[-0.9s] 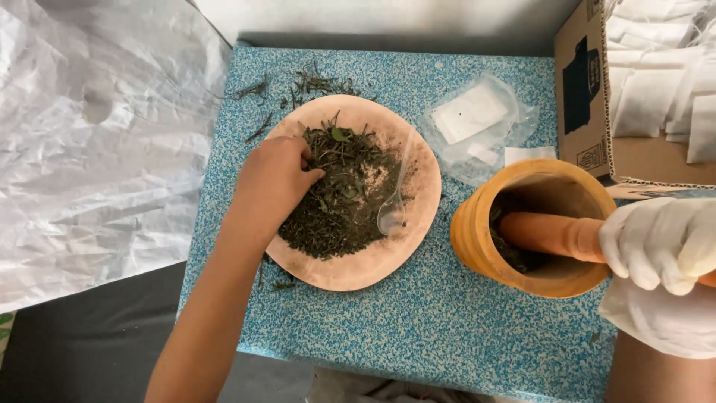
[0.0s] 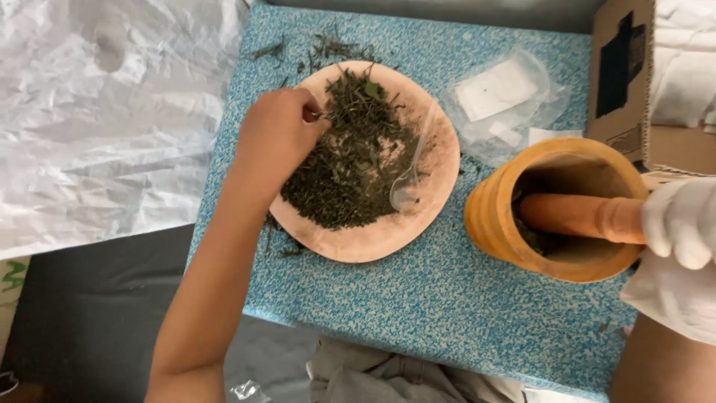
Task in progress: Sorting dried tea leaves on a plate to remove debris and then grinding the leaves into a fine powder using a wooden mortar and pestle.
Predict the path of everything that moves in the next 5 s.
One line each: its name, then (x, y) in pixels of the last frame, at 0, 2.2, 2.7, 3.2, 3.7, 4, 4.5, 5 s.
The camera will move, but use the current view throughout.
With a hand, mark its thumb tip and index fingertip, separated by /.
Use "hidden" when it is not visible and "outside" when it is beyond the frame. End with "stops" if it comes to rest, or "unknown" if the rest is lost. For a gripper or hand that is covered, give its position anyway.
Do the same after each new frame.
left hand: (327, 126)/(317, 118) (349, 107)/(350, 91) (327, 165)/(322, 164) (316, 119)/(316, 118) (276, 163)/(263, 161) (271, 149)/(254, 162) (265, 144)/(254, 163) (324, 112)/(315, 95)

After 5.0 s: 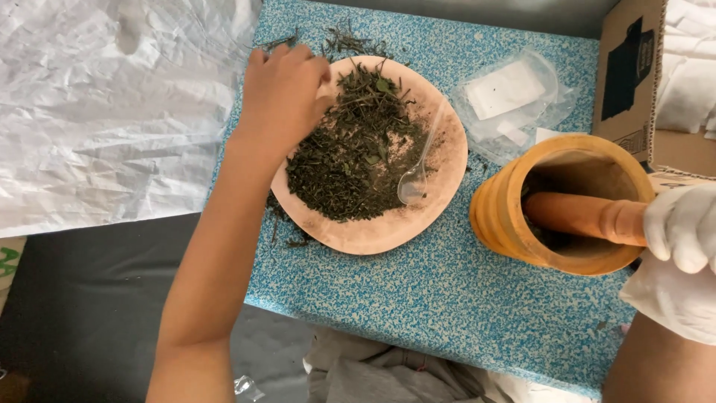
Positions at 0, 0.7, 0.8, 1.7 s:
left hand: (336, 103)/(328, 86) (289, 143)/(286, 144) (287, 144)/(287, 150) (282, 145)/(280, 155)
right hand: (715, 273)/outside (655, 284)/(703, 263) (661, 269)/(702, 255) unknown

